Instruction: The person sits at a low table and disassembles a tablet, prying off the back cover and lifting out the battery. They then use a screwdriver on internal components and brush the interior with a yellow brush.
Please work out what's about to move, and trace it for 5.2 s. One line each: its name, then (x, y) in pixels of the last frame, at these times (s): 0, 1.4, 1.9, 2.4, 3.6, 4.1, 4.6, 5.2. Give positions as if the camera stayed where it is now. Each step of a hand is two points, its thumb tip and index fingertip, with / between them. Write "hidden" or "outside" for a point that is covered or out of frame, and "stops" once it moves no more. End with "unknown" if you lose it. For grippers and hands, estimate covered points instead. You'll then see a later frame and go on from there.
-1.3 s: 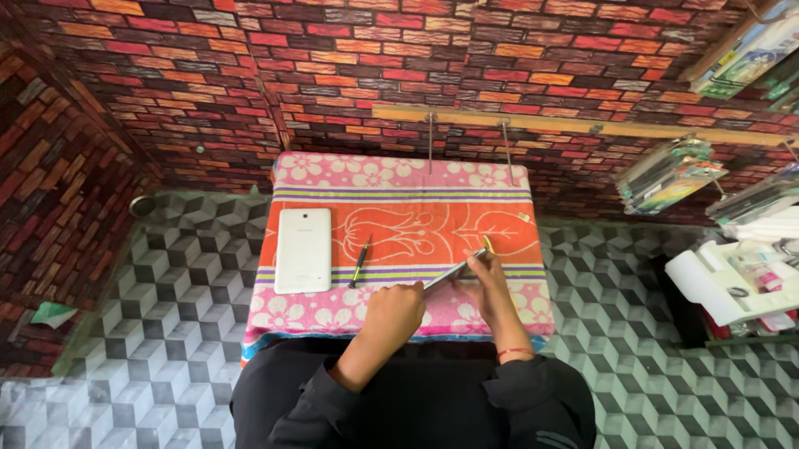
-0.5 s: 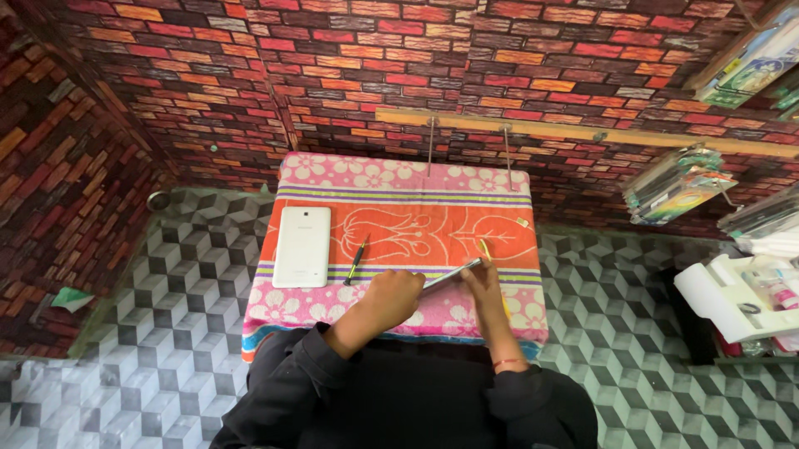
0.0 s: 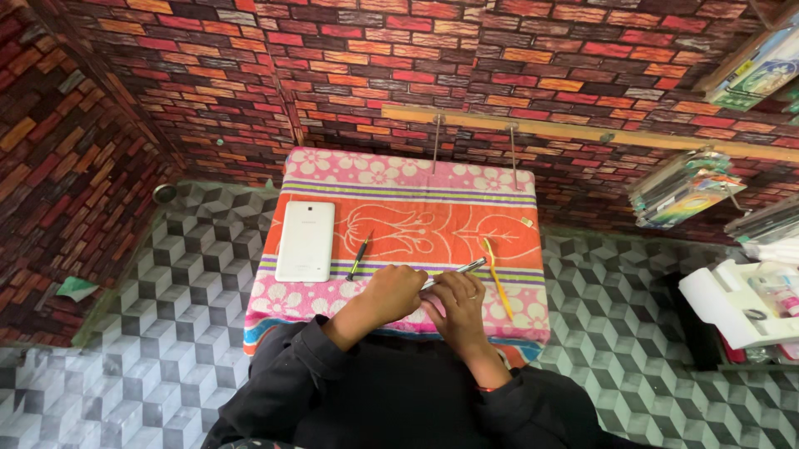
black tablet body with exposed internals: (447, 276) (433, 271) (417, 273) (395, 270) (404, 284) (405, 286) (405, 277) (405, 279)
black tablet back cover: (446, 273) (414, 264) (393, 238) (289, 196) (297, 237) stops
white battery with yellow edges: hidden hidden (402, 276) (379, 252) (390, 268) (390, 273) (394, 275) (397, 277)
left hand: (416, 292)/(417, 285) (391, 257)/(386, 255) (348, 225)/(345, 223) (235, 194)/(242, 192) (379, 270)/(373, 239) (375, 263)/(364, 235) (385, 275)/(368, 242) (387, 269)/(379, 253)
right hand: (422, 300)/(428, 287) (410, 290)/(406, 274) (413, 300)/(404, 295) (396, 295)/(388, 297) (438, 299)/(437, 284) (421, 298)/(431, 267) (398, 278)/(404, 258) (423, 347)/(437, 266)

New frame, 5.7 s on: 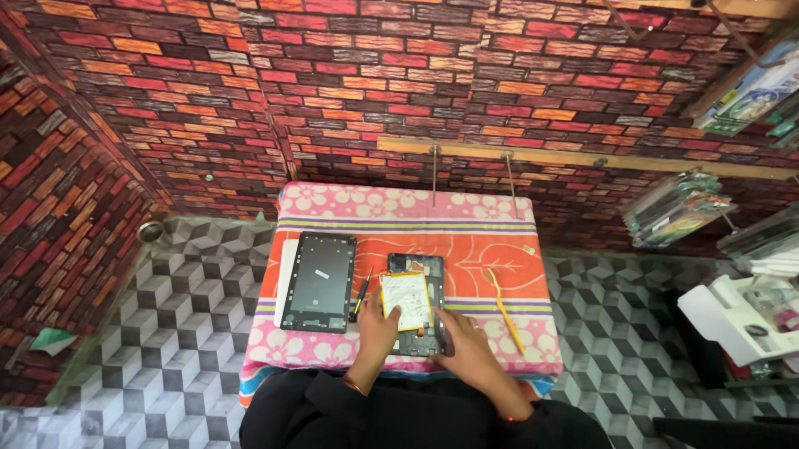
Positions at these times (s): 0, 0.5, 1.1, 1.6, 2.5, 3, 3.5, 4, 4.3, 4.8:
white battery with yellow edges: (406, 301) (402, 304) (322, 288) (316, 285) (307, 291) stops
yellow toothbrush: (504, 311) (499, 315) (497, 309) (492, 303) (494, 323) (483, 306) (440, 281) (432, 281) (429, 283) (432, 295)
left hand: (401, 300)/(380, 275) (387, 293)/(389, 285) (311, 285)/(310, 272) (343, 284)/(305, 271) (425, 317)/(418, 298) (422, 323)/(419, 304) (418, 356)/(415, 319) (413, 369)/(413, 328) (412, 368)/(409, 329) (407, 379)/(400, 333)
right hand: (430, 360)/(436, 306) (501, 315)/(514, 304) (491, 308)/(498, 300) (498, 305)/(498, 295) (498, 326)/(500, 315) (489, 315)/(487, 298) (447, 288)/(439, 274) (436, 285)/(431, 273) (433, 292)/(427, 281) (442, 296)/(439, 285)

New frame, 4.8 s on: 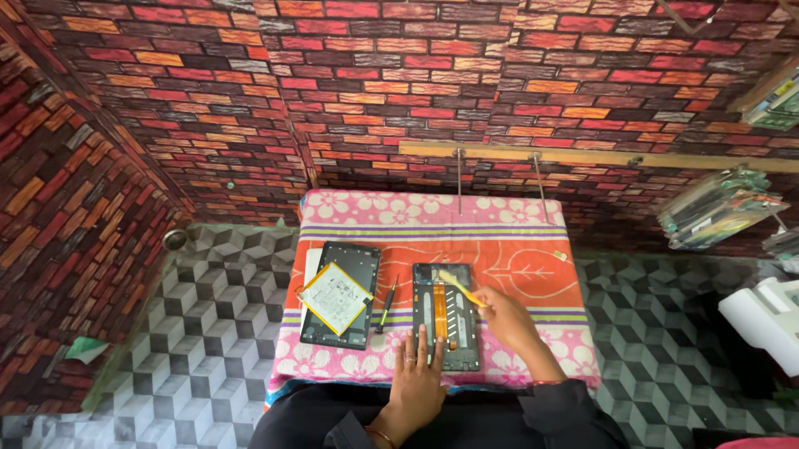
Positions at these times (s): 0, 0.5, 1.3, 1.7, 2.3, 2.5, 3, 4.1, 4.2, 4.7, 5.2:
black tablet body with exposed internals: (444, 316) (444, 316) (444, 316) (444, 316) (444, 316) (444, 316) (444, 316) (438, 318) (438, 320) (436, 335) (437, 344)
yellow toothbrush: (474, 298) (487, 297) (504, 305) (505, 350) (497, 295) (510, 296) (514, 316) stops
black and green screwdriver: (388, 304) (388, 304) (388, 304) (388, 304) (382, 304) (378, 304) (377, 312) (513, 286) (503, 287) (490, 291) (449, 291)
left hand: (447, 389)/(438, 338) (444, 388)/(433, 340) (445, 390)/(431, 342) (429, 376)/(415, 334) (392, 342)/(389, 312) (389, 336)/(384, 312) (391, 334)/(391, 322) (453, 400)/(456, 345) (454, 406)/(455, 347) (448, 392)/(453, 354) (440, 382)/(445, 343)
right hand: (484, 298)/(479, 286) (494, 304)/(489, 287) (503, 311)/(491, 296) (511, 358)/(494, 347) (505, 301)/(498, 286) (521, 300)/(517, 287) (476, 310)/(473, 301) (496, 282)/(529, 262) (483, 286)/(513, 266) (477, 299)/(500, 269) (445, 293)/(465, 271)

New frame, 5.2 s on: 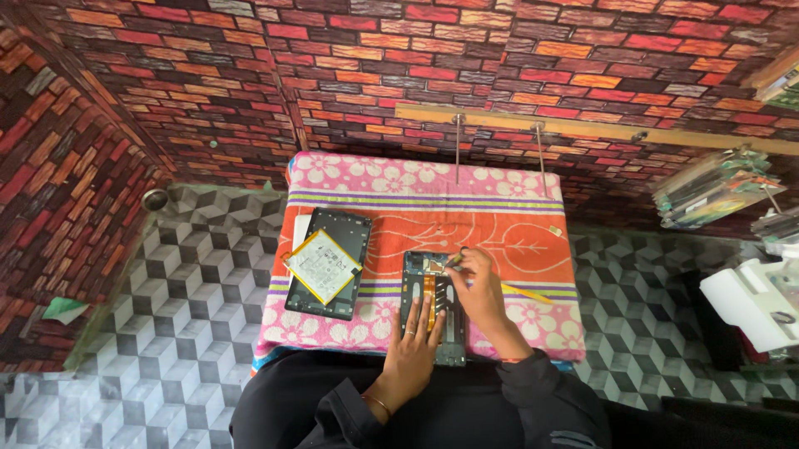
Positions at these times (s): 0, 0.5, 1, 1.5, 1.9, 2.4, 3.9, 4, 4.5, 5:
black and green screwdriver: (452, 262) (447, 262) (448, 264) (450, 263) (451, 267) (457, 257) (456, 255) (456, 257) (452, 257) (466, 248)
right hand: (444, 262)/(465, 241) (439, 266)/(457, 243) (433, 263)/(456, 242) (434, 267)/(457, 244) (437, 269)/(458, 247) (447, 260)/(465, 240) (443, 259)/(461, 235) (444, 261)/(461, 235) (440, 260)/(462, 234) (451, 253)/(476, 228)

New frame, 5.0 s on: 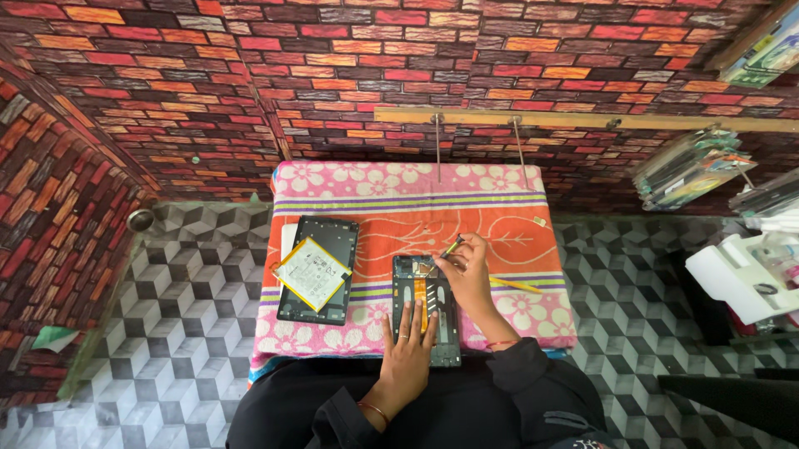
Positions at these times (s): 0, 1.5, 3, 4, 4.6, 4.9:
black and green screwdriver: (451, 248) (488, 244) (427, 263) stops
right hand: (435, 255)/(458, 228) (475, 251)/(479, 250) (420, 269)/(433, 246) (418, 268)/(431, 247) (413, 263)/(429, 244) (410, 265)/(426, 245)

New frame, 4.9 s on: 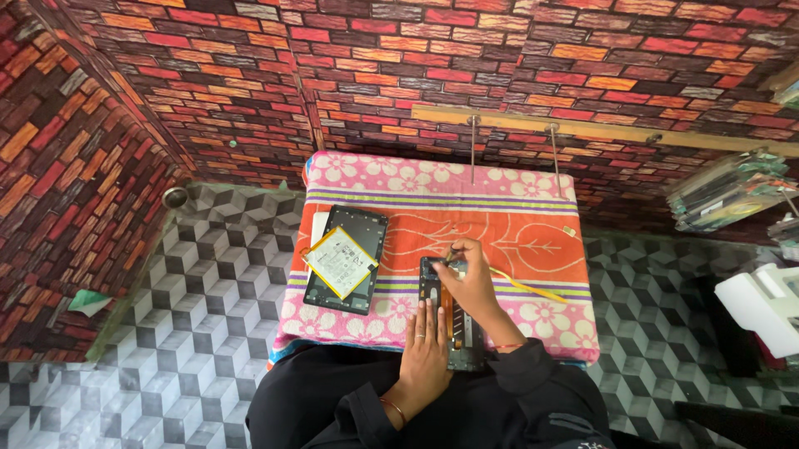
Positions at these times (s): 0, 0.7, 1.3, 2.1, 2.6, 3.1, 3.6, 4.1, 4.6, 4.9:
right hand: (433, 261)/(452, 241) (434, 264)/(450, 240) (436, 264)/(450, 242) (441, 269)/(440, 265) (432, 277)/(439, 274) (430, 274)/(439, 270) (431, 272)/(443, 268) (432, 273)/(440, 262) (425, 277)/(433, 273) (436, 280)/(440, 278)

